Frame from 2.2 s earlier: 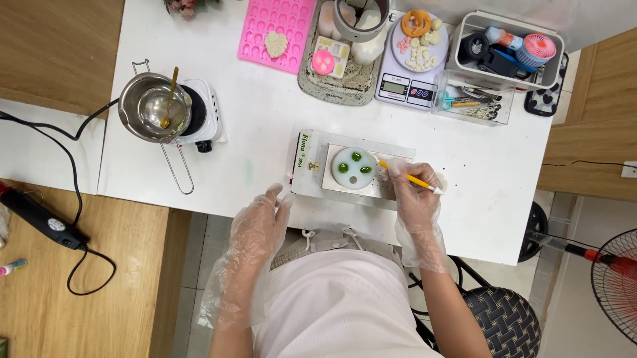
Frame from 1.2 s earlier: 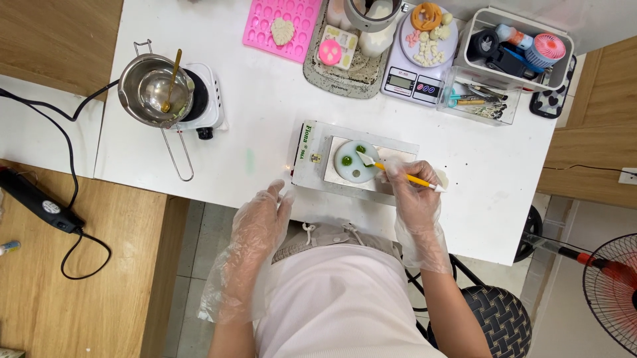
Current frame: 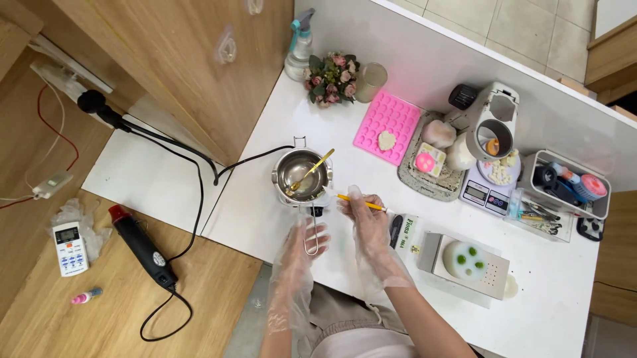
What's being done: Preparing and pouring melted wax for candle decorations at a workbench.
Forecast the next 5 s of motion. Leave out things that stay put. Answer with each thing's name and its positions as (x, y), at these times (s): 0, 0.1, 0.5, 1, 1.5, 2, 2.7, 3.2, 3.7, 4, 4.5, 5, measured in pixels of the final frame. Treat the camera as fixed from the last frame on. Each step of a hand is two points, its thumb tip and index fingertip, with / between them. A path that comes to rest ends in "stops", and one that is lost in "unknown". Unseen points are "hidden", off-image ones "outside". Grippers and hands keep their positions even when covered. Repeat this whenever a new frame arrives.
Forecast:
yellow craft knife: (358, 202) (354, 201) (339, 211) (352, 221) (371, 193) (359, 195) (382, 210) (502, 248) (528, 242) (544, 238) (443, 253) (389, 202)
black heat gun with red nozzle: (143, 248) (143, 248) (143, 248) (143, 248) (143, 248) (143, 248) (143, 248) (143, 248) (143, 248) (143, 248) (143, 248) (157, 232)
steel melting pot with wire handle: (302, 176) (302, 176) (293, 168) (292, 165) (293, 163) (297, 162) (296, 165) (304, 162) stops
left hand: (297, 221)/(310, 218) (299, 218)/(314, 217) (303, 212)/(326, 211) (303, 207)/(322, 215) (301, 204)/(321, 211) (298, 206)/(318, 213) (293, 207)/(311, 214) (274, 212)/(277, 216) (328, 250)/(299, 254) (309, 255)/(285, 262) (256, 220)/(248, 224) (195, 241)/(149, 261)
right hand: (356, 193)/(358, 202) (346, 193)/(351, 201) (309, 195)/(315, 210) (316, 205)/(319, 215) (339, 175)/(343, 183) (337, 180)/(338, 189) (387, 194)/(381, 202) (584, 250)/(547, 250) (631, 261)/(589, 255) outside/(605, 263) (454, 269)/(467, 227) (355, 229)/(383, 196)

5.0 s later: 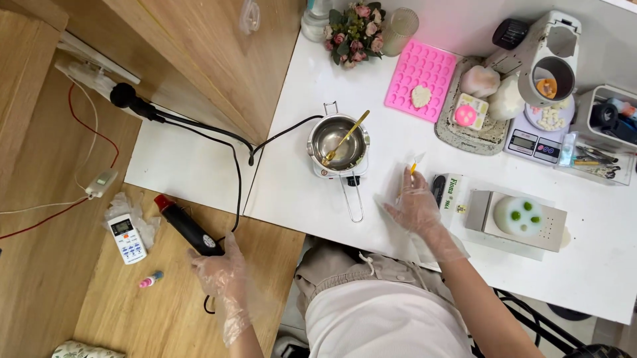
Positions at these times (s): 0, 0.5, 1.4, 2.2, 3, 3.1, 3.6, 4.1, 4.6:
black heat gun with red nozzle: (189, 228) (186, 237) (368, 276) (467, 200) (429, 186) (431, 185) (418, 178) (412, 174) (409, 177)
left hand: (228, 233)/(187, 256) (214, 250)/(212, 263) (361, 331)/(318, 302) (494, 355)/(464, 333) (363, 205)/(338, 213) (359, 199)/(332, 207) (348, 203)/(352, 215) (348, 199)/(354, 212) (346, 199)/(348, 217)
right hand: (386, 206)/(413, 169) (389, 215)/(407, 167) (341, 289)/(330, 299) (479, 189)/(526, 173) (472, 196)/(468, 197) (475, 198)/(467, 200) (457, 195)/(456, 199) (444, 189)/(455, 189) (439, 191)/(454, 192)

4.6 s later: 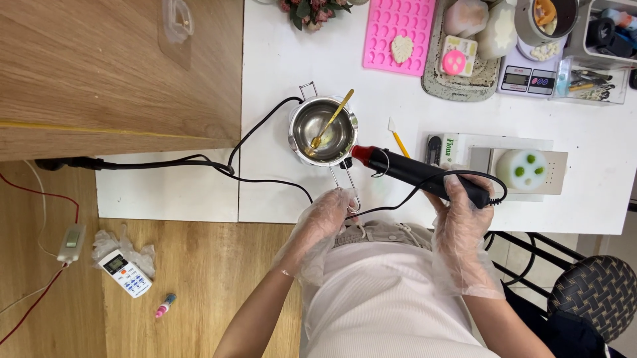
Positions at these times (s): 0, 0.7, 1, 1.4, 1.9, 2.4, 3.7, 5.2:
black heat gun with red nozzle: (420, 175) (419, 175) (422, 174) (419, 176) (422, 170) (426, 162) (433, 126) (430, 121)
left hand: (347, 192)/(351, 208) (344, 204)/(349, 209) (346, 213)/(349, 208) (343, 196)/(349, 213) (344, 199)/(348, 213) (347, 203)/(351, 215) (341, 204)/(335, 206) (340, 204)/(334, 204)
right hand: (451, 178)/(465, 175) (451, 179)/(466, 175) (454, 179)/(470, 175) (449, 180)/(466, 176) (449, 178)/(468, 169) (451, 167)/(470, 161) (469, 112)/(478, 109) (472, 104)/(481, 102)

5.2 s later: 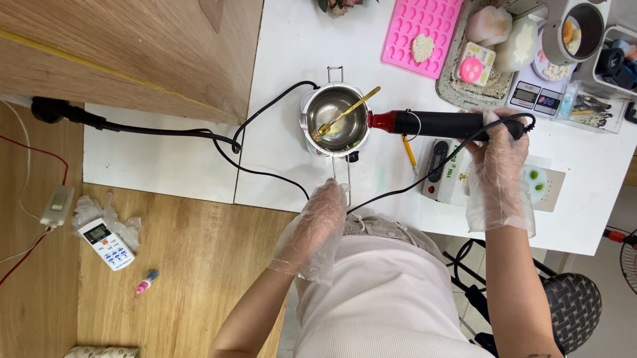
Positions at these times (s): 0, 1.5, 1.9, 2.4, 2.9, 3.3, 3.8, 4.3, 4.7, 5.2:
black heat gun with red nozzle: (445, 124) (443, 134) (444, 159) (433, 166) (424, 173) (416, 177) (411, 181) (407, 181) (397, 184) (397, 179)
right hand: (489, 113)/(498, 112) (508, 142)/(472, 135) (469, 167)/(489, 154) (443, 178)/(473, 161) (427, 190)/(459, 172) (415, 191)/(444, 175) (410, 194)/(433, 178) (402, 193)/(423, 175) (391, 197)/(412, 177) (387, 192)/(407, 172)

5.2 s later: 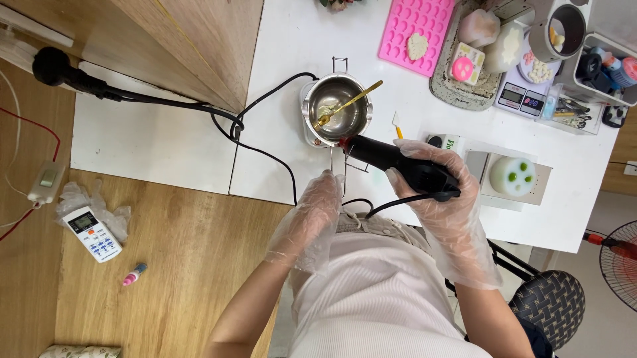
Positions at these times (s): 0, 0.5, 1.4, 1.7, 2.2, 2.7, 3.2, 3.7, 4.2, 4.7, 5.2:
black heat gun with red nozzle: (400, 163) (391, 161) (377, 159) (373, 159) (372, 161) (393, 167) (404, 169) (418, 151) (417, 134) (411, 115) (390, 107)
right hand: (390, 175)/(410, 156) (383, 170)/(403, 150) (371, 169)/(390, 148) (366, 169)/(385, 148) (363, 171)/(382, 150) (381, 176)/(399, 155) (392, 177)/(412, 156) (409, 159)/(431, 141) (408, 145)/(430, 124) (400, 127)/(423, 104) (390, 115)/(420, 92)

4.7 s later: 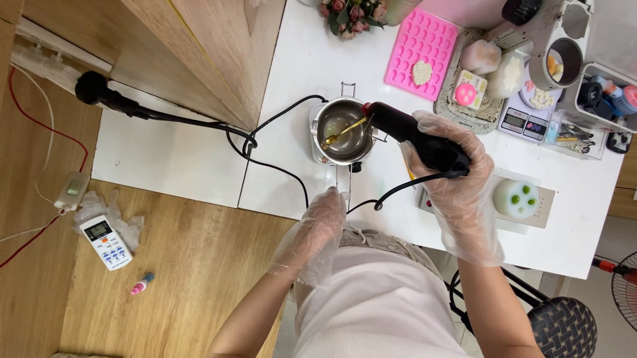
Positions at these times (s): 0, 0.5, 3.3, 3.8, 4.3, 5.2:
black heat gun with red nozzle: (416, 137) (396, 129) hidden hidden (265, 192) (265, 192)
steel melting pot with wire handle: (344, 130) (341, 134) (355, 121) stops
right hand: (405, 148)/(427, 128) (396, 137)/(424, 116) (375, 250)/(366, 233) (443, 251)/(427, 246) (491, 266)/(469, 265) (450, 266)/(438, 258)

